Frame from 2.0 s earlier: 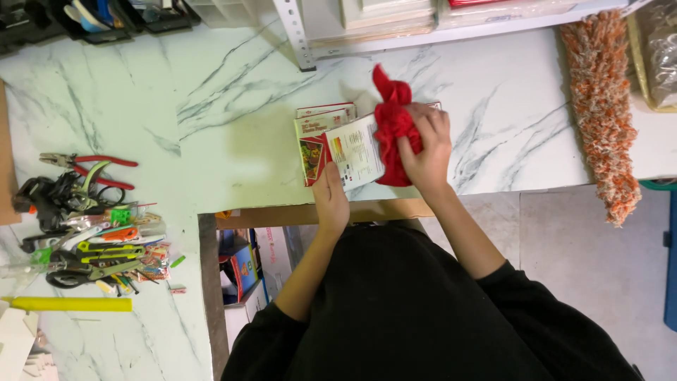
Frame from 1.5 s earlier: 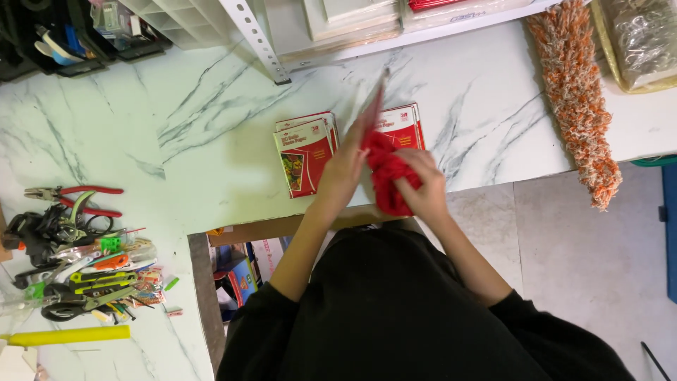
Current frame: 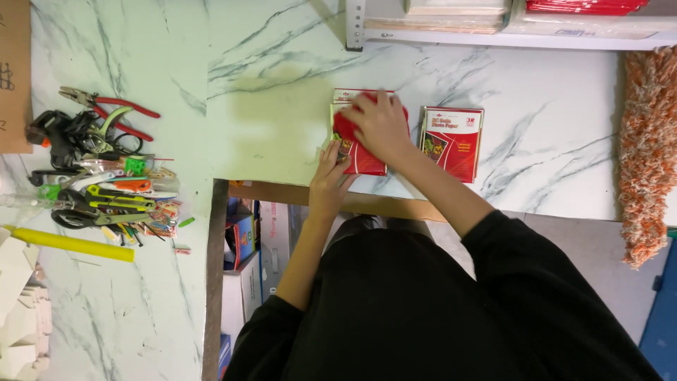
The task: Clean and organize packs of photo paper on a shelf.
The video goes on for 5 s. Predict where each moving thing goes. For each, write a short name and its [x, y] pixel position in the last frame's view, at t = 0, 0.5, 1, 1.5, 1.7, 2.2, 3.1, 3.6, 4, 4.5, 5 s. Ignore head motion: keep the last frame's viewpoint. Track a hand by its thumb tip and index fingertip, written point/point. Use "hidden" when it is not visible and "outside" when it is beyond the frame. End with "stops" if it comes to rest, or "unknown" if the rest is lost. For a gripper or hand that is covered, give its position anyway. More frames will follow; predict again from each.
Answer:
red cloth: [362, 116] [369, 164] [419, 171] [446, 143] [419, 172] [518, 191] [371, 108] [371, 161] [380, 191] [394, 127] [509, 166]
small red photo paper pack: [359, 141] [362, 138] [366, 146] [413, 151] [422, 126] [456, 151] stops
small red photo paper pack: hidden hidden hidden [363, 142] [363, 142] [363, 142] [358, 143] [361, 138] [363, 138] [373, 144] [442, 127]
left hand: [357, 173]/[347, 159] [358, 172]/[329, 134] [364, 181]/[352, 145] [398, 172]/[403, 168] [387, 156]/[406, 152] [436, 176]/[458, 150] [355, 177]/[351, 158] [352, 167]/[329, 126] [349, 171]/[355, 140] [361, 163]/[360, 151] [415, 156]/[412, 142]
right hand: [357, 134]/[343, 115] [354, 168]/[344, 157] [416, 173]/[416, 146] [448, 145]/[462, 121] [414, 183]/[420, 157] [527, 186]/[540, 170] [355, 113]/[348, 93] [350, 170]/[339, 156] [385, 191]/[371, 173] [399, 134]/[403, 108] [516, 177]/[530, 151]

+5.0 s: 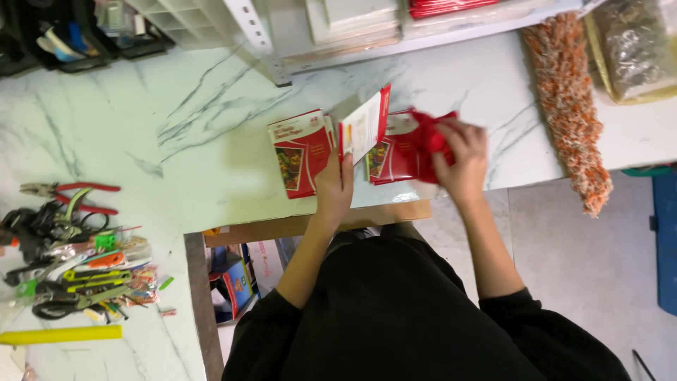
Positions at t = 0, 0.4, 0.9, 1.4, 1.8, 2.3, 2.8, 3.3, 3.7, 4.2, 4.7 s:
red cloth: [429, 145] [483, 126] [489, 125] stops
small red photo paper pack: [364, 127] [399, 141] hidden hidden hidden hidden hidden hidden hidden hidden hidden
stack of small red photo paper packs: [395, 149] [395, 149] [391, 144] [405, 135] [422, 126] [427, 121] [426, 120] [422, 123] [422, 125] [417, 121] [430, 114]
left hand: [348, 158]/[344, 147] [394, 170]/[400, 147] [379, 143]/[367, 134] [397, 135]/[374, 117] [414, 143]/[392, 107] [404, 125]/[397, 102] [399, 117]/[404, 102] [392, 114]/[407, 112] [394, 114]/[406, 104] [388, 104]/[403, 105] [418, 137]/[397, 112]
right hand: [439, 153]/[440, 127] [457, 136]/[468, 103] [404, 141]/[419, 119] [415, 137]/[426, 112] [424, 143]/[448, 103] [434, 140]/[461, 91] [455, 109]/[441, 94] [455, 104]/[436, 109] [449, 111]/[433, 113] [409, 143]/[421, 116] [434, 135]/[442, 108]

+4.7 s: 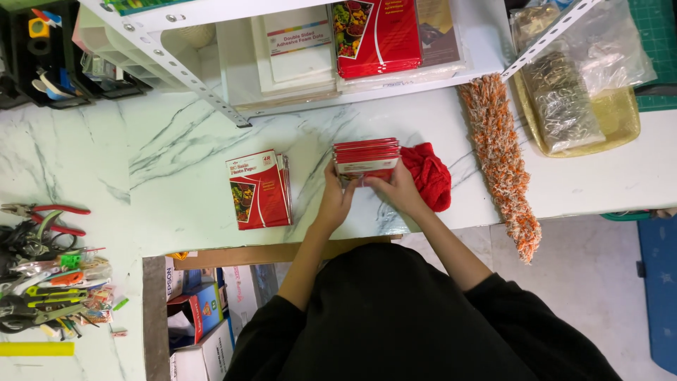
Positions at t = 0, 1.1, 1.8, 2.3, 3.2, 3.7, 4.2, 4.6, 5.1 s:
red cloth: [427, 175] [427, 175] [427, 175] [427, 175] [427, 175] [427, 175] [427, 175] [427, 175] [334, 177]
stack of small red photo paper packs: [366, 160] [284, 131] [307, 34] [278, 31] [294, 31] [284, 25] [255, 55] stops
stack of large red photo paper packs: [259, 189] [259, 189] [259, 189] [259, 189] [259, 189] [259, 189] [259, 189] [254, 179] [273, 179]
large red photo paper pack: [258, 189] [258, 189] [258, 189] [258, 189] [258, 189] [258, 189] [258, 189] [251, 179] [268, 179]
left hand: [356, 180]/[337, 157] [296, 146]/[290, 133] [304, 38]/[306, 33] [271, 27]/[270, 34] [294, 33]/[278, 42] [271, 23]/[273, 35] [254, 106]/[256, 96] [266, 187]/[234, 175] [278, 197]/[252, 180]
right hand: [368, 179]/[376, 154] [329, 157]/[334, 117] [347, 49]/[356, 20] [337, 47]/[335, 14] [321, 72]/[311, 39] [324, 49]/[309, 33] [311, 153]/[298, 134] [357, 177]/[353, 145] [353, 184]/[345, 162]

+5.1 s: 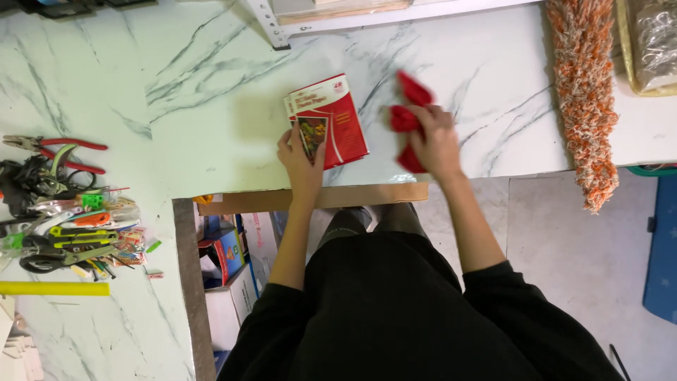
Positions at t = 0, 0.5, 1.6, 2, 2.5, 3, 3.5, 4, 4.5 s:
red cloth: [410, 123] [312, 90] [403, 127] [409, 105] [366, 132] [492, 154] [393, 127] [321, 92] [353, 176]
stack of large red photo paper packs: [327, 124] [315, 133] [323, 126] stops
large red photo paper pack: [328, 123] [316, 132] [336, 134] [375, 138] [377, 107] [416, 104] [421, 116] stops
large red photo paper pack: hidden hidden [315, 125] [315, 125] [315, 125] [315, 125] [333, 130] [325, 138] [333, 125]
left hand: [323, 146]/[295, 125] [317, 150]/[295, 128] [358, 184]/[350, 133] [373, 164]/[373, 133] [321, 118]/[341, 104] [408, 134]/[432, 102] [364, 168]/[347, 121] [338, 175]/[316, 144] [345, 179]/[312, 125]
right hand: [415, 133]/[411, 107] [310, 91]/[299, 79] [421, 117]/[422, 103] [415, 105]/[422, 89] [362, 164]/[362, 142] [500, 158]/[511, 145] [395, 133]/[402, 105] [312, 92]/[305, 79] [354, 175]/[345, 160]

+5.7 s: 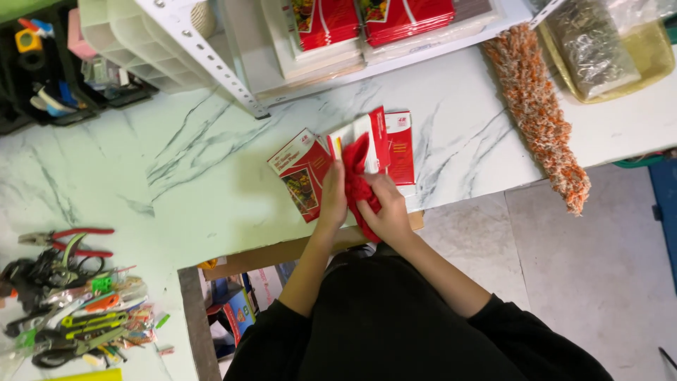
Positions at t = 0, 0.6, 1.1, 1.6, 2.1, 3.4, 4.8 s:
red cloth: [360, 185] [456, 165] [323, 186] [294, 144] [339, 217] [357, 159] [334, 173]
large red photo paper pack: [360, 146] [392, 147] [394, 153] [394, 153] [394, 153] [394, 153] hidden
large red photo paper pack: [303, 174] [303, 174] [302, 175] [309, 187] [313, 171] [354, 140] [387, 149]
left hand: [333, 163]/[356, 165] [393, 181]/[410, 153] [337, 216]/[298, 179] [327, 214]/[301, 192] [324, 215]/[292, 172] [319, 167]/[337, 157] [335, 193]/[313, 169]
right hand: [364, 197]/[365, 177] [473, 156]/[474, 145] [331, 189]/[323, 162] [279, 150]/[276, 145] [333, 212]/[325, 198] [369, 181]/[365, 158] [347, 175]/[342, 153]

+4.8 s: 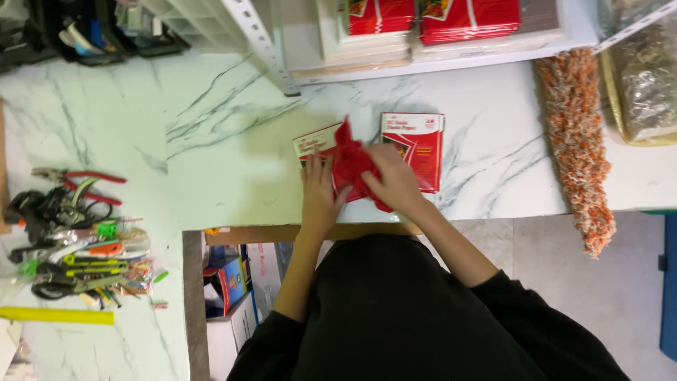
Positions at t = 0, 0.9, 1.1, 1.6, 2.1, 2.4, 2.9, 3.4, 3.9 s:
red cloth: [355, 165] [338, 183] [348, 189] [392, 184] [405, 152] [365, 175] [402, 155] [486, 147] [357, 169]
large red photo paper pack: [328, 162] [321, 162] [324, 163] [336, 165] [370, 173] [375, 143] [414, 118] [416, 147] [415, 149]
left hand: [351, 185]/[333, 156] [326, 193]/[286, 163] [331, 198]/[299, 160] [355, 202]/[346, 176] [345, 190]/[350, 182] [348, 176]/[348, 163] [383, 144]/[388, 135] [394, 179]/[420, 164] [352, 194]/[340, 162]
right hand: [368, 169]/[367, 147] [317, 194]/[309, 185] [329, 199]/[318, 188] [397, 181]/[397, 161] [414, 155]/[418, 139] [373, 188]/[373, 163] [405, 174]/[408, 144] [492, 146]/[501, 129] [364, 166]/[365, 142]

